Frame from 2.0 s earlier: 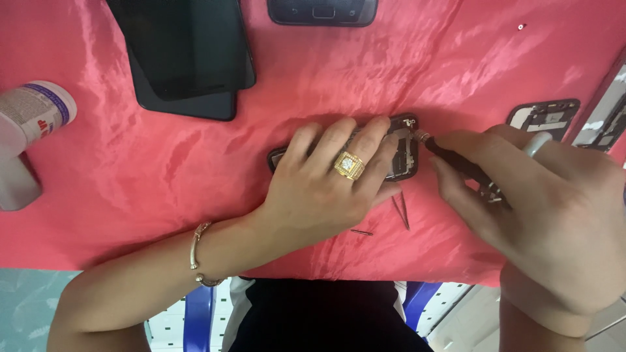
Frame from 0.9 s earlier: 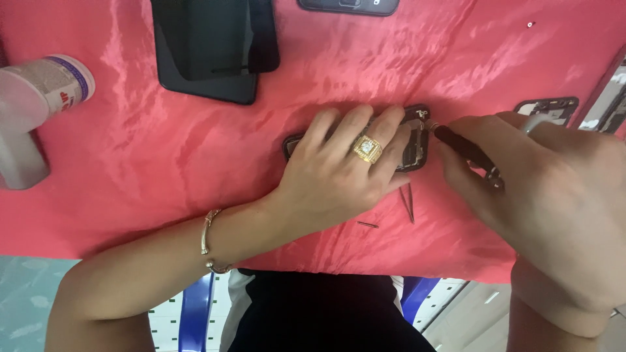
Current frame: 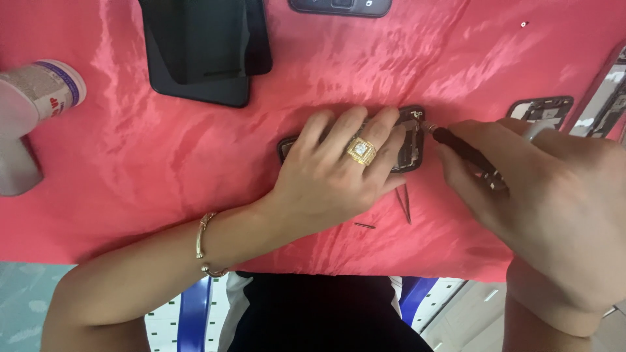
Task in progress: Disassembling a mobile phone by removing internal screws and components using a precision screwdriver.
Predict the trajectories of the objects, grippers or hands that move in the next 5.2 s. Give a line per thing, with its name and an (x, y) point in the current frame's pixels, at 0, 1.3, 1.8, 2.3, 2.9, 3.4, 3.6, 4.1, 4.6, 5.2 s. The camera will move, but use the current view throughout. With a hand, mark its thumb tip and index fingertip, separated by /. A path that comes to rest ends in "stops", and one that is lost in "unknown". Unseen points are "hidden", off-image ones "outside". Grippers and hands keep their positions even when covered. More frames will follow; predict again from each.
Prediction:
black precision screwdriver: (463, 151) (498, 195) (499, 195) (498, 200) (494, 194) stops
left hand: (421, 170)/(396, 128) (419, 163)/(418, 159) (423, 165)/(421, 163) (414, 161)/(422, 169) (421, 156)/(427, 163) (417, 148)/(423, 162) (418, 148)/(422, 162) (421, 153)/(423, 164) (413, 163)/(417, 167) (414, 153)/(417, 160)
right hand: (447, 136)/(460, 138) (469, 195)/(477, 181) (470, 199)/(476, 183) (468, 203)/(477, 189) (467, 198)/(473, 182) (464, 195)/(475, 183) (463, 194)/(471, 184) (466, 194)/(475, 185) (469, 195)/(478, 184) (462, 191)/(479, 180)

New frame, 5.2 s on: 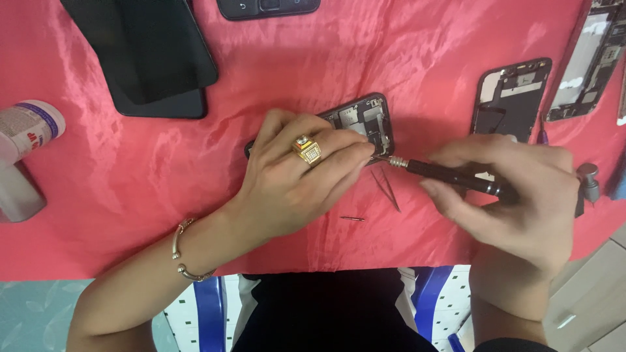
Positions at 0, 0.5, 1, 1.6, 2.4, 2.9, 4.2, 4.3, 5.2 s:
black precision screwdriver: (448, 174) (448, 171) (441, 147) (428, 141) (426, 131) (422, 133) (382, 130) (389, 132) (400, 127)
left hand: (363, 143)/(364, 149) (368, 149)/(366, 137) (363, 149)/(362, 131) (355, 143)/(356, 124) (348, 143)/(354, 130) (353, 155)/(359, 131) (346, 130)/(335, 144) (337, 134)/(339, 138) (323, 150)/(341, 138)
right hand: (421, 175)/(435, 162) (424, 172)/(439, 162) (419, 138)/(431, 137) (411, 133)/(420, 128) (404, 111)/(432, 123) (403, 128)/(414, 112) (370, 125)/(386, 114) (371, 124)/(395, 123) (383, 114)/(401, 124)

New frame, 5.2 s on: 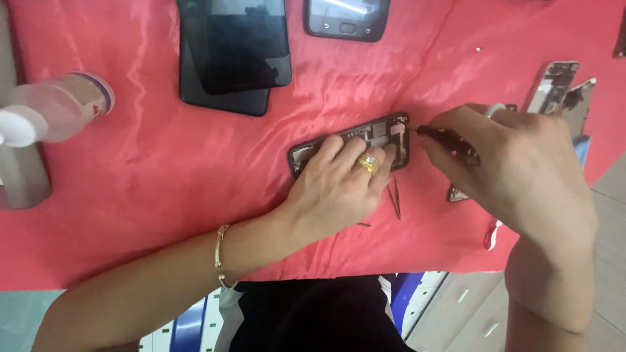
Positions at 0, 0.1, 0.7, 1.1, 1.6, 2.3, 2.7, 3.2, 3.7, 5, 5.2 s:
black precision screwdriver: (445, 140) (454, 140) (424, 139) (442, 140) (498, 157) (522, 209) (526, 209) (537, 271) (507, 297) (509, 305) (510, 307)
left hand: (374, 155)/(390, 146) (379, 161)/(391, 149) (406, 183)/(406, 159) (411, 188)/(413, 161) (420, 190)/(427, 167) (451, 204)/(468, 190) (408, 233)/(423, 226) (453, 253)/(469, 241) (463, 280)/(475, 265) (472, 296)/(480, 287) (475, 299)/(482, 291)
right hand: (430, 129)/(446, 138) (427, 120)/(467, 157) (426, 145)/(445, 136) (436, 145)/(456, 147) (495, 171)/(492, 158) (512, 202)/(527, 193) (518, 202)/(529, 193) (517, 258)/(530, 253) (491, 293)/(497, 284) (497, 304)/(500, 294) (497, 306)/(500, 296)

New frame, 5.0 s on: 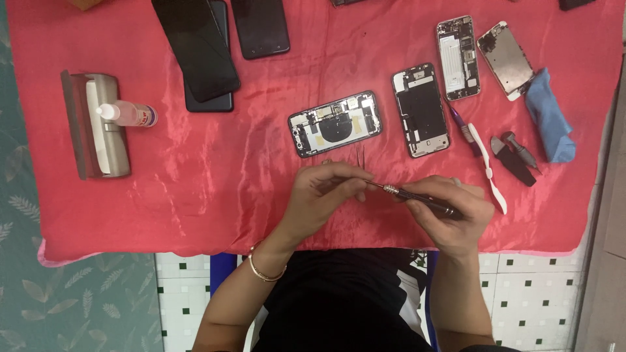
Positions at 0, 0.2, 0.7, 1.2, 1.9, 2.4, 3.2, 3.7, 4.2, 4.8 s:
black precision screwdriver: (418, 198) (418, 198) (417, 199) (418, 201) (424, 209) (427, 213) (415, 211) (390, 191) (362, 161) (353, 140)
left hand: (365, 185)/(371, 177) (365, 185)/(371, 179) (367, 186)/(372, 178) (361, 192)/(368, 186) (370, 202)/(371, 197) (373, 205)/(373, 200) (363, 203)/(365, 199) (339, 187)/(339, 182) (318, 163)/(319, 156) (292, 136)/(290, 129)
right hand: (404, 197)/(407, 190) (404, 199)/(407, 191) (404, 198)/(406, 193) (403, 199)/(404, 194) (412, 206)/(408, 203) (417, 207)/(413, 205) (398, 214)/(404, 205) (382, 191)/(382, 186) (352, 168)/(353, 158) (343, 144)/(346, 137)

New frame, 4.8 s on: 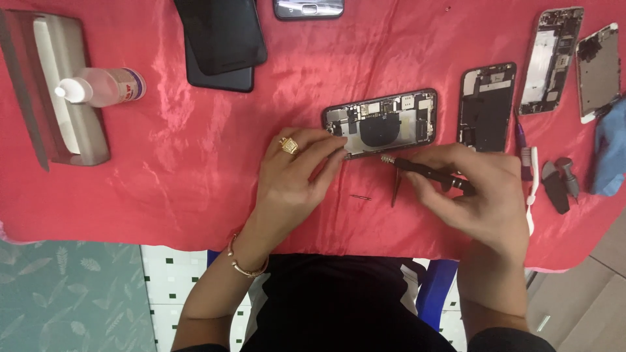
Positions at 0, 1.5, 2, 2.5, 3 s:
black precision screwdriver: (424, 170) (399, 127) stops
left hand: (341, 148)/(342, 140) (335, 106)/(337, 106) stops
right hand: (409, 172)/(414, 163) (384, 129)/(390, 122) stops

